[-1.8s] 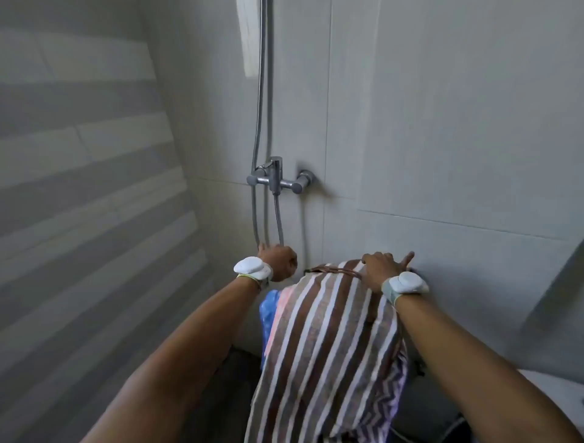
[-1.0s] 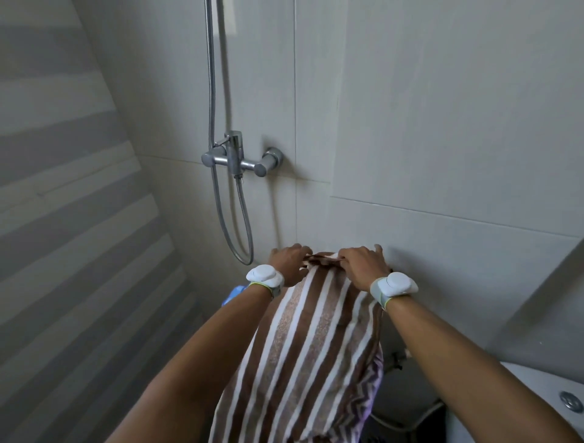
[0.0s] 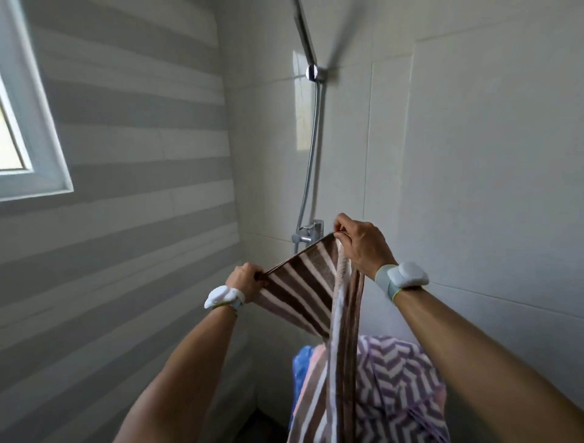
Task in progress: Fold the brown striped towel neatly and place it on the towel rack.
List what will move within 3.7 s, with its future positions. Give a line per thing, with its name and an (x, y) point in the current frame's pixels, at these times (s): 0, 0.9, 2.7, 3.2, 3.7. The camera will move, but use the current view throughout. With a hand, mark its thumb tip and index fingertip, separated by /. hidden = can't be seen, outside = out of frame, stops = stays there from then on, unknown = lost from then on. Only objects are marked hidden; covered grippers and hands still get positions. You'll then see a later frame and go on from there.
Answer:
brown striped towel: (321, 320) (116, 364) outside hidden hidden
left hand: (263, 283)/(261, 283) outside unknown
right hand: (335, 232)/(338, 231) (196, 173)/(209, 178) (94, 28)/(90, 28) unknown

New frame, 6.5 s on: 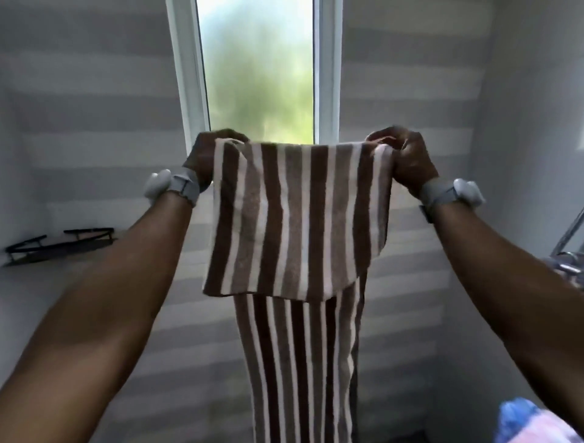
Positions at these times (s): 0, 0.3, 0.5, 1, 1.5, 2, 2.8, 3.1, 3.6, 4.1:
brown striped towel: hidden (300, 281) (320, 282) (321, 281) (324, 314) (315, 314) (318, 316) (312, 318) (307, 320) (309, 325)

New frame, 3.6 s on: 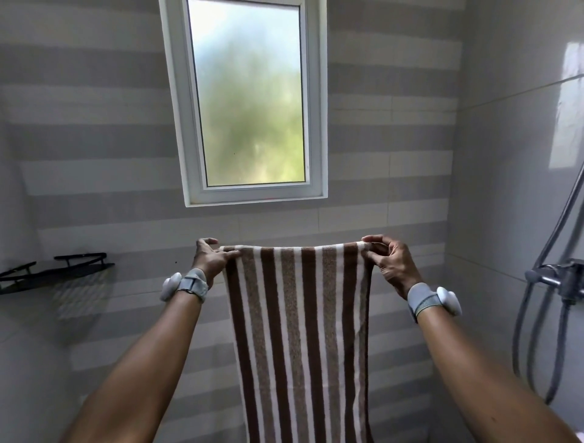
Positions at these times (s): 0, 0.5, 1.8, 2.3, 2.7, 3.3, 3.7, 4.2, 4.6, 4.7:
brown striped towel: (301, 340) (303, 346) (282, 344) (294, 336) (315, 337) (330, 321) (321, 328) (336, 320) (338, 325) (329, 340)
left hand: (241, 253)/(222, 242) (238, 265)/(237, 264) (277, 231)/(272, 234) (287, 236)/(283, 237) (295, 235)/(292, 235) (312, 255)/(310, 245) (314, 236)/(308, 230) (328, 274)/(328, 276) (333, 274)/(312, 279) (329, 279)/(307, 279)
right hand: (363, 254)/(362, 243) (367, 258)/(366, 257) (337, 285)/(330, 263) (315, 279)/(316, 275) (321, 255)/(320, 254) (336, 203)/(337, 206) (325, 208)/(327, 215) (338, 192)/(338, 198) (339, 228)/(343, 207) (353, 253)/(352, 239)

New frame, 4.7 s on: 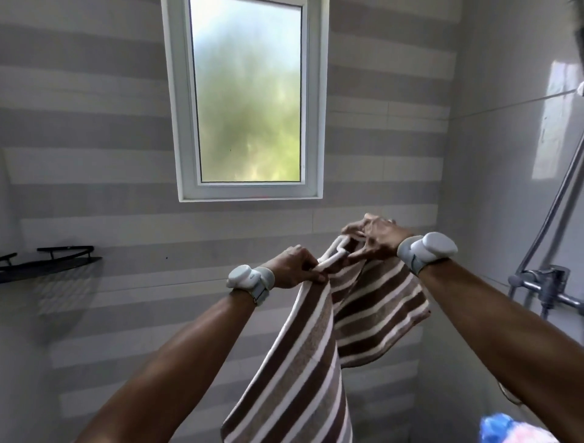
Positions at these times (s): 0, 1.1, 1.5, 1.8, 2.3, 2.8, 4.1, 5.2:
brown striped towel: (324, 338) (356, 334) (303, 374) (307, 345) (351, 286) (360, 351) (303, 341) (325, 353)
left hand: (326, 277)/(304, 277) (316, 304)/(298, 307) (318, 279)/(313, 283) (309, 282)/(301, 284) (319, 284)/(313, 292) (321, 257)/(328, 258) (292, 230)/(279, 254) (305, 239)/(305, 240)
right hand: (350, 253)/(349, 239) (389, 203)/(399, 200) (324, 299)/(323, 296) (323, 263)/(326, 268) (378, 214)/(382, 222) (344, 269)/(347, 270) (306, 246)/(313, 243) (319, 234)/(319, 238)

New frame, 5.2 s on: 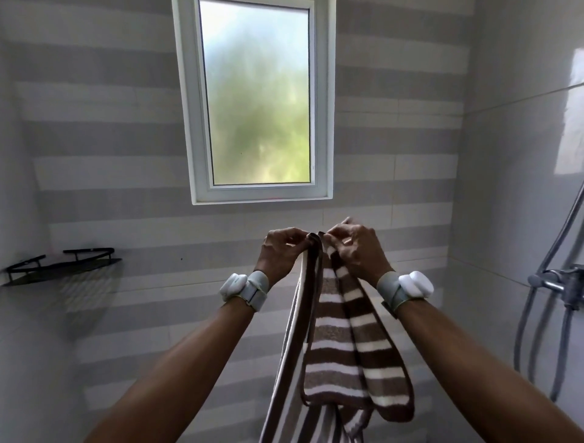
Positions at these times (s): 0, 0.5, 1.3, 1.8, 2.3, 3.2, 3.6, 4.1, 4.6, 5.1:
brown striped towel: (333, 352) (321, 354) (304, 351) (309, 324) (277, 317) (275, 325) (271, 330) (255, 334) (240, 336) (246, 337)
left hand: (312, 239)/(312, 240) (314, 243)/(312, 237) (306, 223)/(300, 224) (261, 207)/(262, 208) (239, 204)/(234, 205) (225, 211)/(220, 213) (221, 219)/(216, 217) (215, 217)/(210, 217) (215, 218)/(208, 218) (217, 222)/(211, 221)
right hand: (326, 234)/(326, 238) (324, 239)/(320, 241) (300, 278)/(320, 266) (330, 279)/(327, 276) (356, 279)/(357, 275) (357, 265)/(364, 271) (357, 271)/(355, 270) (347, 283)/(344, 268) (333, 303)/(327, 307) (333, 309)/(331, 312)

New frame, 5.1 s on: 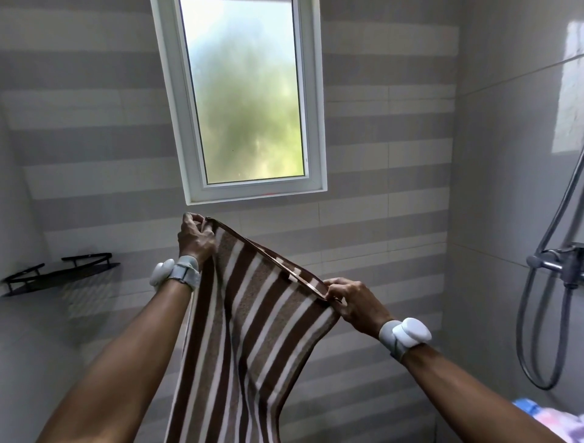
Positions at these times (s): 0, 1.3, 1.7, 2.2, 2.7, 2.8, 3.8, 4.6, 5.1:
brown striped towel: (245, 333) (239, 339) (261, 341) (317, 352) (308, 339) (310, 341) (315, 355) (307, 351) (311, 360)
left hand: (209, 221)/(203, 221) (201, 226)/(196, 224) (205, 235)/(203, 232) (224, 253)/(227, 253) (248, 249)/(243, 256) (251, 250)/(244, 256) (256, 265)/(245, 263) (256, 246)/(250, 252) (253, 254)/(247, 256)
right hand: (330, 301)/(328, 304) (331, 299)/(327, 300) (340, 275)/(336, 273) (365, 234)/(356, 234) (372, 239)/(372, 241) (371, 244)/(370, 237) (383, 238)/(376, 236) (370, 241)/(364, 244) (367, 253)/(368, 251)

